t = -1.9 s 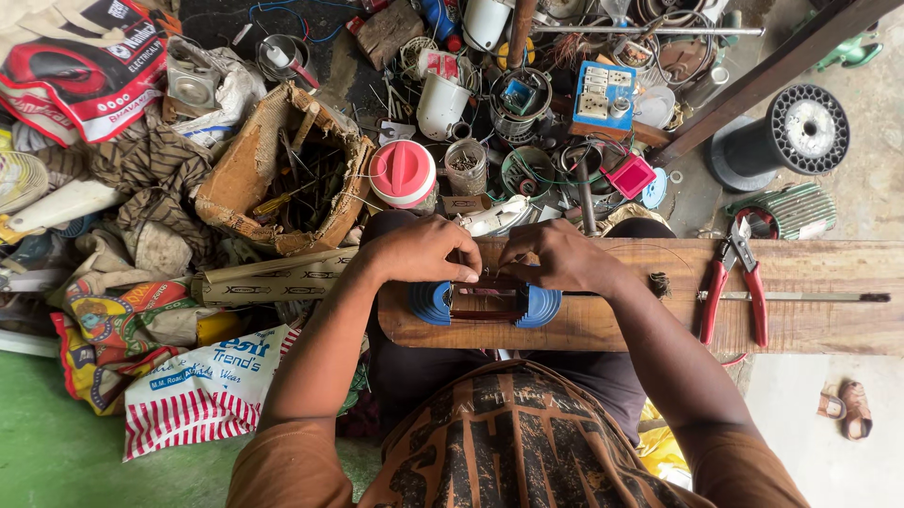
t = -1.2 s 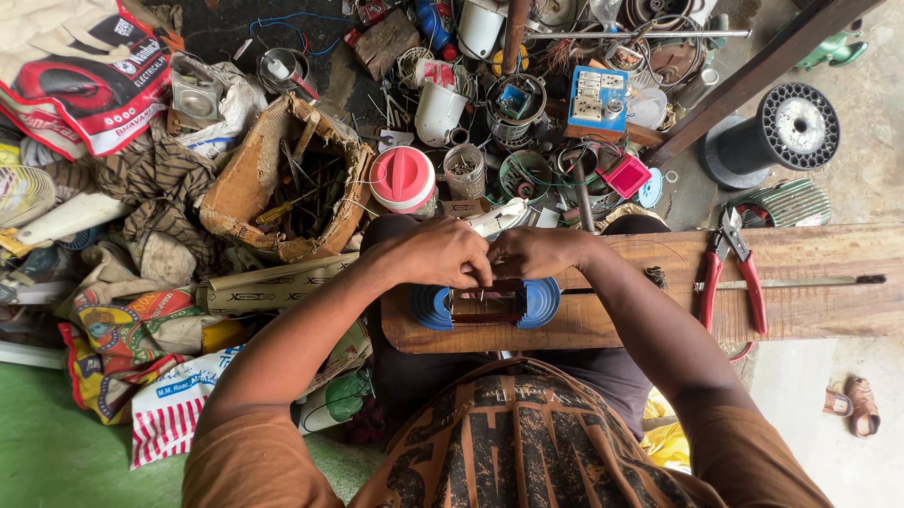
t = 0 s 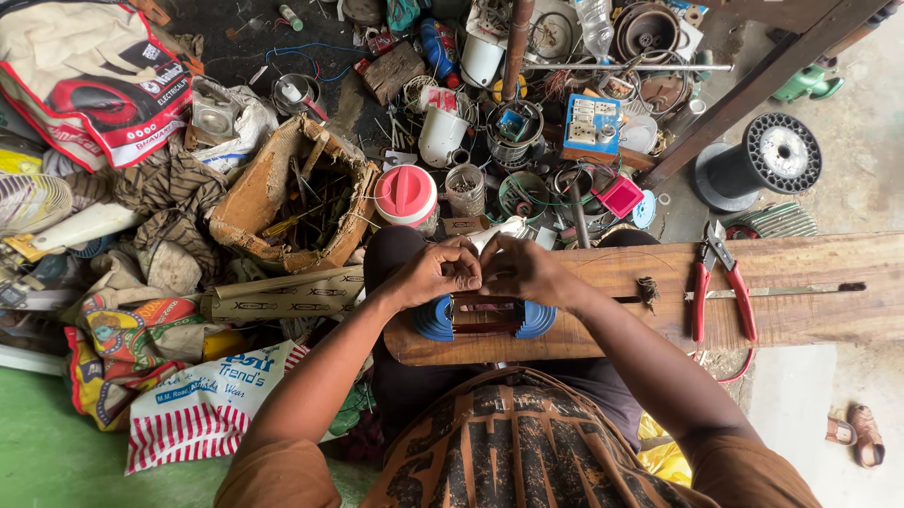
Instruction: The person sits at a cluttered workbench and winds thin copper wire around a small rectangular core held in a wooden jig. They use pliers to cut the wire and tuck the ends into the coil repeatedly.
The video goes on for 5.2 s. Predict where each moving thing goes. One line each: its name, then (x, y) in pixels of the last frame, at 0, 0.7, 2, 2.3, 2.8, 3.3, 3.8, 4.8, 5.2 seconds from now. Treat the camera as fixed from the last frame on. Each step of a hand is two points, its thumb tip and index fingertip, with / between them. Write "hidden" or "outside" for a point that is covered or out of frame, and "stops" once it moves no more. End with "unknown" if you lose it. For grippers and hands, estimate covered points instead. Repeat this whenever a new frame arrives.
thin white tying string: (480, 277) (485, 280) (482, 280) (489, 287) (487, 286) (481, 275) (493, 258) (487, 273) (487, 281)
left hand: (478, 287)/(476, 281) (482, 280)/(478, 279) (483, 290)/(468, 267) (486, 300)/(480, 285) (482, 292)/(480, 279) (467, 267)/(466, 266) (482, 263)/(484, 263) (481, 276)/(482, 269) (470, 290)/(470, 280)
right hand: (486, 294)/(485, 269) (491, 286)/(504, 267) (496, 284)/(490, 277) (495, 286)/(491, 279) (493, 285)/(488, 274) (509, 292)/(503, 286) (504, 271)/(503, 276) (500, 289)/(500, 298) (496, 289)/(497, 298)

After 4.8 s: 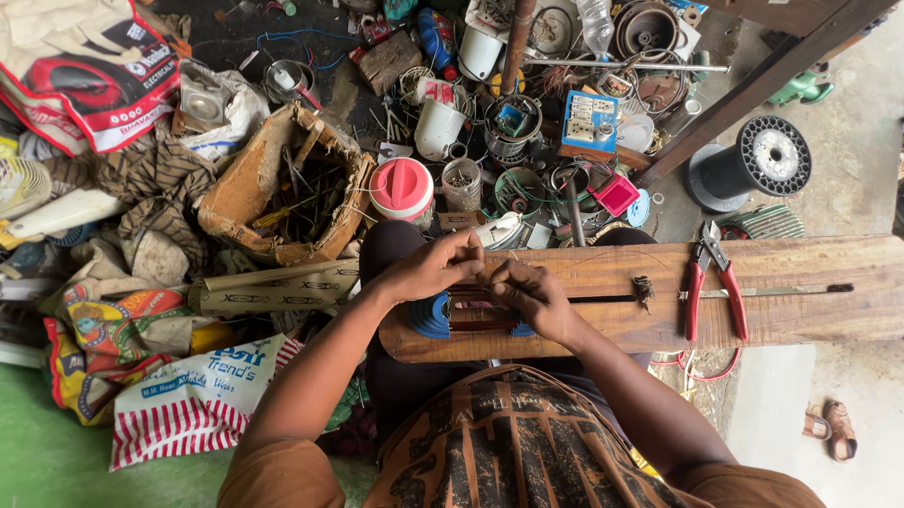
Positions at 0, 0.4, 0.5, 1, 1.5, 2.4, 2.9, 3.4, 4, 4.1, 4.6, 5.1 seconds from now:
red-handled cutting pliers: (713, 277) (713, 277) (713, 277) (713, 277) (713, 277) (713, 277) (713, 277) (713, 277) (713, 277) (713, 277) (710, 270) (747, 278)
thin white tying string: (487, 268) (487, 276) (488, 273) (490, 271) (487, 263) (485, 270) (482, 263) (487, 257) (493, 263) (499, 258) (508, 256) (507, 259)
left hand: (482, 271)/(482, 264) (469, 286)/(470, 276) (473, 283)/(474, 275) (483, 290)/(485, 283) (482, 284)/(476, 270) (481, 282)/(476, 278) (476, 271)/(472, 274) (475, 265)/(470, 267) (466, 269)/(459, 261) (464, 273)/(464, 265) (474, 284)/(482, 273) (485, 283)/(480, 274)
right hand: (500, 285)/(499, 294) (497, 284)/(497, 293) (496, 287)/(497, 296) (501, 260)/(495, 267) (498, 248)/(495, 256) (490, 259)/(491, 264) (491, 259)/(490, 263) (502, 236)/(503, 245) (527, 231)/(542, 199) (541, 242)/(555, 211) (679, 300)/(705, 284) (736, 299)/(736, 278)

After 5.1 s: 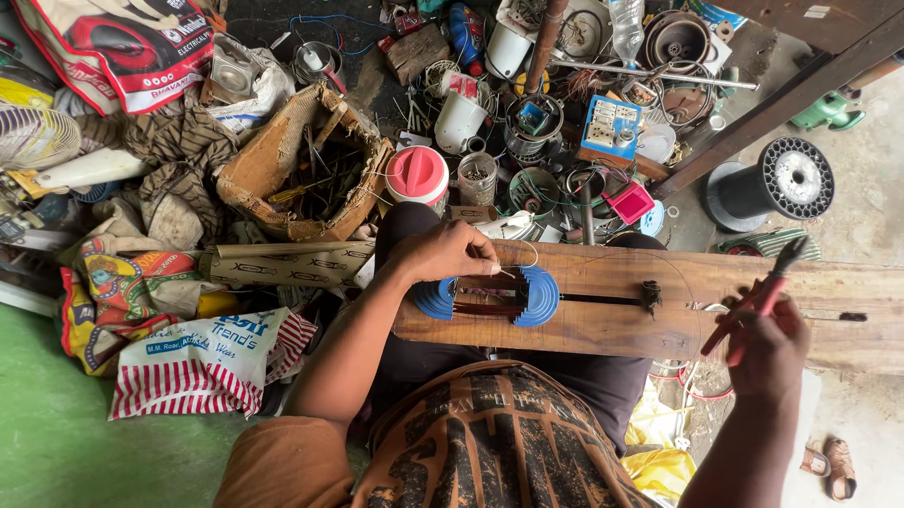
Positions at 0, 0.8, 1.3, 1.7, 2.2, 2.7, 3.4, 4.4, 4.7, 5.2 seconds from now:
red-handled cutting pliers: (763, 296) (565, 251) (555, 241) (553, 244) (692, 270) (696, 285) stops
thin white tying string: (520, 253) (511, 235) (506, 226) (502, 227) (513, 236) (521, 240) (493, 248) (501, 232) (501, 247) (497, 256)
left hand: (495, 274)/(491, 265) (499, 233)/(495, 233) (500, 224)/(496, 225) (502, 215)/(499, 218) (495, 201)/(494, 202) (509, 217)/(506, 218) (479, 257)/(471, 241) (495, 267)/(488, 227) (500, 259)/(490, 244) (488, 263)/(483, 254)
right hand: (748, 317)/(750, 296) (590, 275)/(576, 265) (580, 265)/(553, 248) (578, 273)/(560, 252) (654, 282)/(691, 255) (571, 238)/(583, 197) (513, 250)/(508, 240) (520, 232)/(517, 226) (519, 240)/(513, 232) (512, 257)/(509, 250)

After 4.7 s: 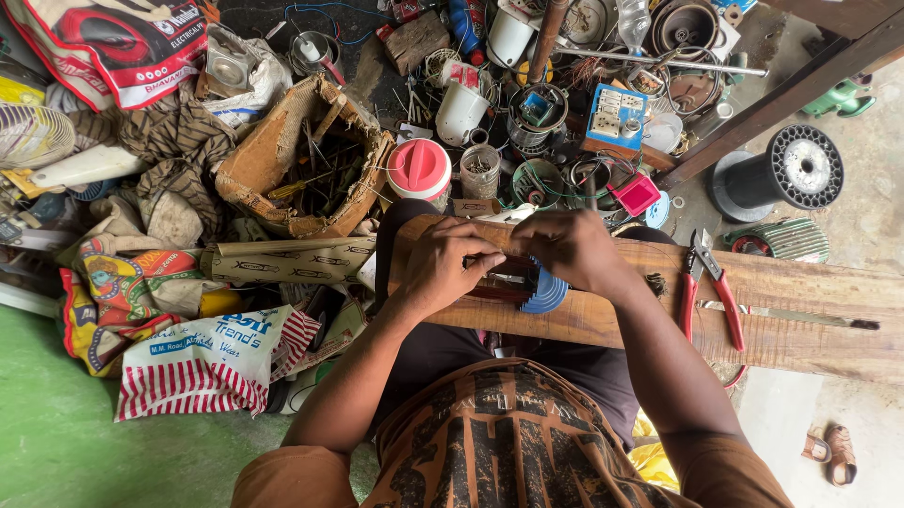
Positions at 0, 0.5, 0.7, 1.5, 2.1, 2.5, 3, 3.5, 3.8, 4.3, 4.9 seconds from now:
thin white tying string: (506, 250) (502, 259) (500, 261) (498, 267) (502, 275) (509, 277) (507, 261) (508, 269) stops
left hand: (505, 262)/(494, 246) (493, 266)/(488, 257) (487, 265)/(488, 253) (491, 273)/(484, 253) (491, 271)/(485, 265) (504, 279)/(501, 273) (504, 269)/(494, 261) (504, 270)/(495, 258) (502, 270)/(493, 257) (504, 265)/(492, 259) (500, 283)/(499, 237)
right hand: (525, 244)/(519, 235) (518, 260)/(514, 253) (516, 264)/(511, 258) (508, 265)/(504, 264) (506, 269)/(508, 271) (506, 272)/(502, 269) (513, 269)/(508, 242) (507, 279)/(529, 258) (510, 274)/(535, 258) (495, 279)/(517, 263) (515, 275)/(516, 268)

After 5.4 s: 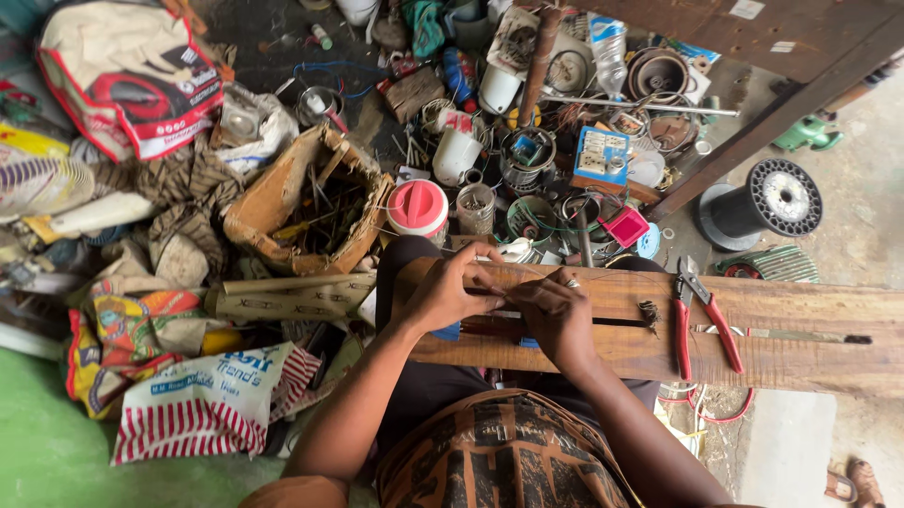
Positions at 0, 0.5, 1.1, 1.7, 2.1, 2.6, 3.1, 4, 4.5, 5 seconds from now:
left hand: (502, 305)/(499, 261) (498, 300)/(481, 274) (503, 288)/(496, 282) (504, 278)/(494, 280) (503, 279)/(493, 282) (488, 291)/(481, 283) (490, 305)/(488, 289) (494, 309)/(500, 301) (491, 300)/(487, 291) (502, 302)/(492, 294)
right hand: (518, 299)/(514, 291) (515, 301)/(511, 291) (512, 295)/(515, 289) (511, 329)/(512, 321) (511, 322)/(515, 326) (503, 337)/(508, 334) (502, 339)/(506, 335) (511, 325)/(506, 327) (507, 331)/(508, 333) (505, 336)/(509, 335)

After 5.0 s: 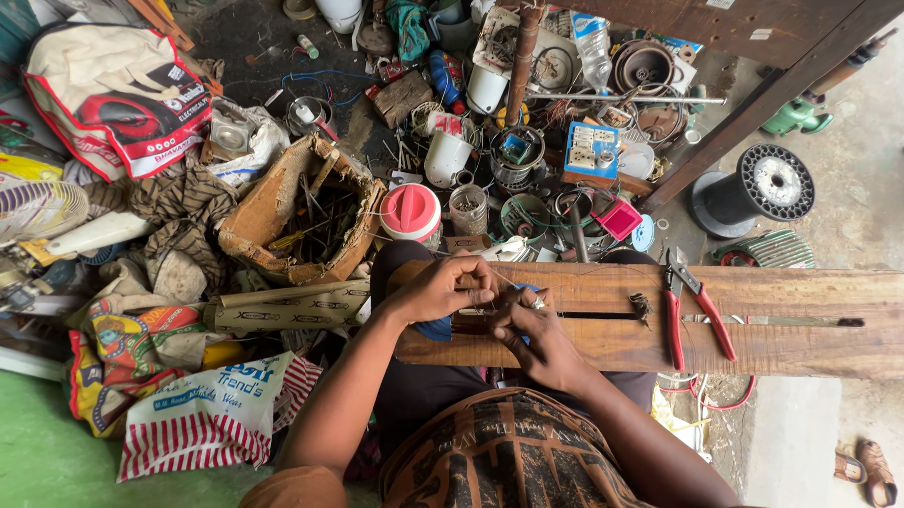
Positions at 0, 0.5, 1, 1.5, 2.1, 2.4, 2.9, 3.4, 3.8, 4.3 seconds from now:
red-handled cutting pliers: (688, 302) (688, 302) (688, 302) (684, 297) (720, 293) (615, 280) (550, 270) stops
left hand: (494, 299)/(483, 291) (493, 298)/(492, 292) (495, 298)/(490, 287) (488, 300)/(481, 288) (498, 285)/(490, 282) (499, 275)/(489, 278) (498, 275)/(488, 273) stops
right hand: (498, 333)/(502, 332) (522, 310)/(524, 319) (529, 296)/(529, 304) (660, 332)/(703, 304) (711, 311)/(721, 310) (627, 301)/(635, 280) (566, 290)/(547, 259) (572, 285)/(546, 256) stops

